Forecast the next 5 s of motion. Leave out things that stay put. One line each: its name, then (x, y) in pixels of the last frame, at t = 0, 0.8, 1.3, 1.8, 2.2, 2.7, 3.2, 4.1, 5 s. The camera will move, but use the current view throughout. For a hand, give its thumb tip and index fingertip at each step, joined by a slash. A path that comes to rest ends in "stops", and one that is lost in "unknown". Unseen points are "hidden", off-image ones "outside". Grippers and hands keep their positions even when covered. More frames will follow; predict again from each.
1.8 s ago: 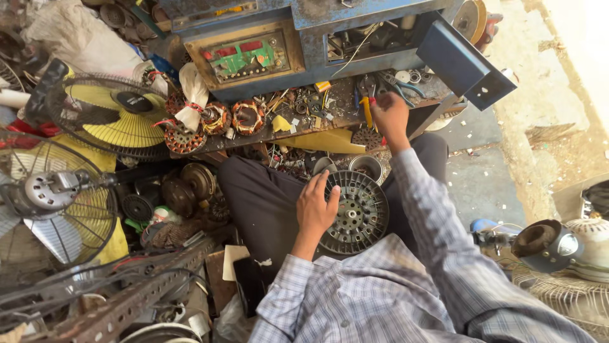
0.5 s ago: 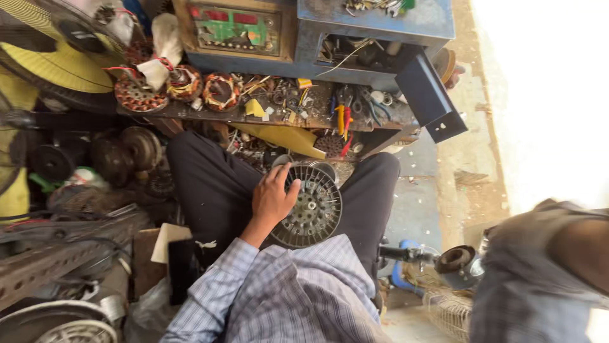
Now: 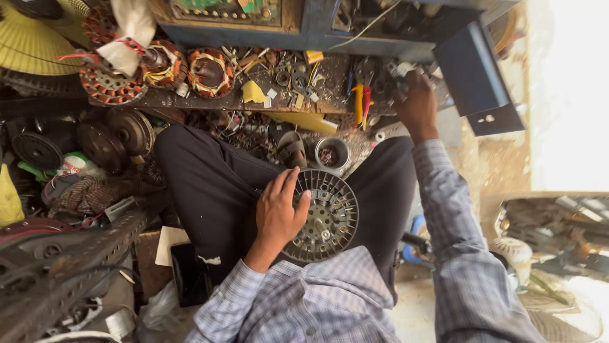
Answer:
round fan motor stator with shaft: (316, 215) (316, 212) (318, 215) (318, 219) (313, 233) (307, 232) (310, 231) (306, 233) (312, 233)
metal snips with red and yellow handles: (363, 93) (363, 97) (363, 98) (415, 201) (395, 284) (390, 286) (396, 282) (381, 279) (391, 281)
left hand: (307, 193)/(295, 168) (308, 193)/(297, 169) (306, 198)/(297, 174) (325, 247)/(329, 198) (330, 257)/(324, 204) (327, 262)/(329, 204) (329, 262)/(331, 204) (326, 234)/(333, 207) (331, 206)/(324, 184)
right hand: (394, 95)/(407, 82) (340, 88)/(345, 84) (363, 111)/(361, 111) (417, 234)/(411, 210) (435, 327)/(413, 292) (431, 333)/(403, 301) (434, 324)/(402, 301) (391, 298)/(391, 293) (401, 309)/(385, 293)

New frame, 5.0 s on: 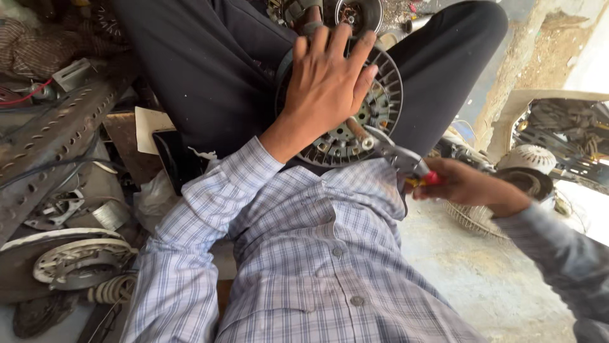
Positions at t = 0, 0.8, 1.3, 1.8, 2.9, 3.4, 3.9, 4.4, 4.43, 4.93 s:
round fan motor stator with shaft: (341, 103) (346, 105) (341, 108) (338, 103) (343, 104) (343, 110) (340, 114) (342, 119) stops
metal snips with red and yellow handles: (413, 169) (398, 174) (416, 165) (399, 167) (409, 181) (418, 191) (411, 172) (416, 163) (412, 165) (401, 173)
left hand: (373, 67)/(369, 31) (382, 71)/(374, 34) (374, 69)/(372, 38) (370, 71)/(366, 40) (350, 61)/(348, 60) (357, 64)/(346, 71) (355, 66)/(368, 31) (361, 68)/(362, 61) (362, 67)/(363, 60) (358, 71)/(362, 68)
right hand: (419, 196)/(404, 180) (390, 193)/(393, 174) (423, 185)/(418, 162) (392, 185)/(392, 179) (416, 198)/(418, 176) (432, 208)/(431, 185) (424, 187)/(427, 168) (428, 177)/(428, 156) (423, 181)/(423, 159) (406, 193)/(395, 168)

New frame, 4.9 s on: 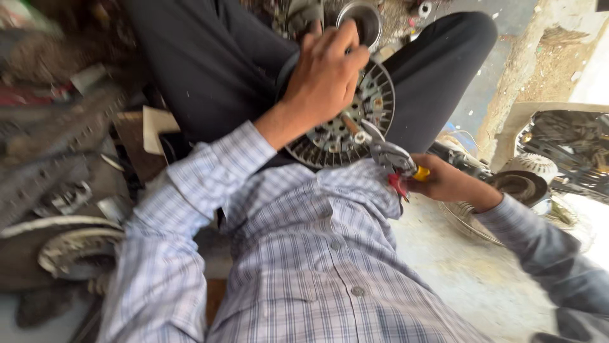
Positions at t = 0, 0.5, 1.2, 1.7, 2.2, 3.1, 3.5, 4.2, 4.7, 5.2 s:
round fan motor stator with shaft: (337, 110) (336, 99) (336, 94) (334, 98) (334, 101) (334, 94) stops
metal snips with red and yellow handles: (400, 166) (404, 166) (396, 167) (373, 170) (389, 167) (369, 165) (397, 178) (387, 171) (391, 156) (398, 161)
left hand: (357, 61)/(362, 58) (363, 63)/(371, 59) (356, 58)/(367, 56) (358, 65)/(365, 66) (357, 68)/(361, 68) (350, 60)/(353, 63) (346, 56)/(347, 64) (337, 50)/(338, 63) (340, 49)/(350, 50) (342, 51)/(354, 44)
right hand: (405, 185)/(395, 161) (412, 188)/(397, 171) (402, 193)/(390, 181) (360, 184)/(372, 189) (387, 187)/(387, 180) (360, 173)/(373, 172) (388, 191)/(396, 185) (381, 184)/(392, 191) (382, 171)/(397, 174) (408, 186)/(398, 167)

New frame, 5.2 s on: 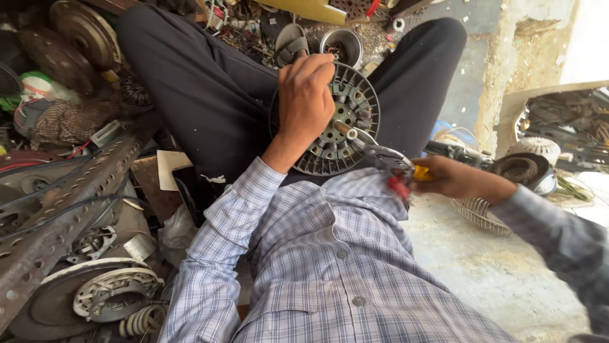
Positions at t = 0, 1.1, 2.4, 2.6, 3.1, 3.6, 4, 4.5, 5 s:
metal snips with red and yellow handles: (398, 168) (405, 167) (392, 165) (384, 170) (375, 179) (396, 180) (394, 183) (384, 158) (387, 170)
left hand: (321, 78)/(330, 70) (338, 73)/(326, 45) (331, 80)/(331, 62) (330, 79)/(329, 62) (329, 79)/(329, 61) (315, 83)/(318, 67) (325, 80)/(321, 82) (338, 75)/(326, 77) (338, 77)/(326, 77)
right hand: (412, 190)/(399, 173) (419, 198)/(396, 177) (395, 189)/(390, 186) (385, 199)/(388, 194) (363, 181)/(373, 179) (393, 194)/(405, 196) (395, 199)/(407, 204) (379, 172)/(394, 170) (389, 187)/(388, 174)

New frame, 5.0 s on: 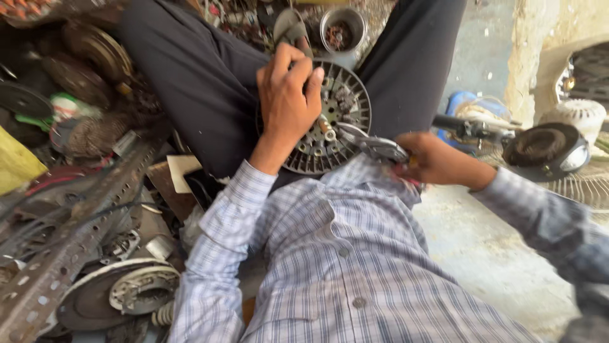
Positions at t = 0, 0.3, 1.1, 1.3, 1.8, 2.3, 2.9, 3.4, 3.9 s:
round fan motor stator with shaft: (314, 116) (312, 114) (308, 97) (311, 88) (310, 99) (312, 104) (311, 107) (309, 104) (306, 109)
metal snips with red and yellow handles: (392, 153) (397, 154) (390, 152) (381, 158) (415, 153) (404, 168) (403, 163) (399, 176) (382, 163)
left hand: (322, 65)/(311, 66) (319, 65)/(310, 66) (318, 62)/(308, 66) (323, 59)/(309, 67) (314, 59)/(304, 63) (310, 59)/(303, 57) (321, 64)/(309, 67) (312, 63)/(300, 67) (314, 65)/(307, 67)
right hand: (395, 171)/(394, 157) (412, 171)/(397, 156) (387, 175)/(393, 172) (370, 174)/(387, 174) (398, 171)/(403, 173) (399, 191)/(407, 182) (401, 183)/(406, 173) (398, 195)/(402, 189) (378, 179)/(392, 176)

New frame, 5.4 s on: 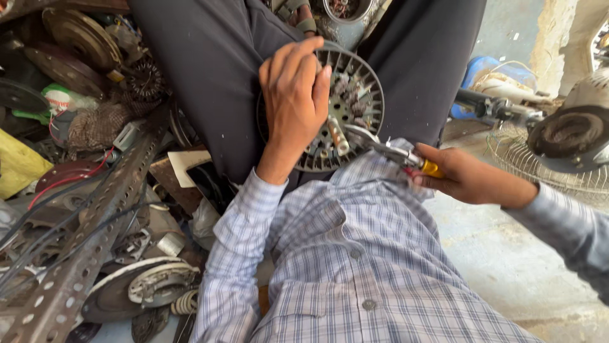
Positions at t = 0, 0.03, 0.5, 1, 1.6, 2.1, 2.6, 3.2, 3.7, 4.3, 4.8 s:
round fan motor stator with shaft: (322, 111) (322, 109) (328, 104) (326, 111) (330, 102) (335, 105) (333, 115) (330, 114) (323, 110) (329, 105) (329, 104)
metal snips with red and yellow handles: (405, 159) (405, 159) (400, 157) (394, 162) (393, 156) (412, 160) (417, 188) (394, 161) (395, 159) (398, 150) (406, 156)
left hand: (330, 65)/(318, 73) (330, 64)/(319, 73) (328, 66)/(317, 78) (330, 67)/(320, 72) (325, 66)/(313, 79) (326, 67)/(315, 80) (337, 75)/(329, 71) (347, 73)/(332, 79) (336, 66)/(324, 75) (336, 67)/(325, 75) (331, 63)/(320, 71)
right hand: (414, 182)/(407, 163) (413, 181)/(402, 160) (402, 179)/(407, 177) (389, 178)/(405, 176) (397, 187)/(407, 179) (403, 174)/(408, 167) (418, 209)/(438, 201) (391, 176)/(406, 171) (398, 185)/(405, 171) (402, 173)/(411, 169) (399, 174)/(402, 169)

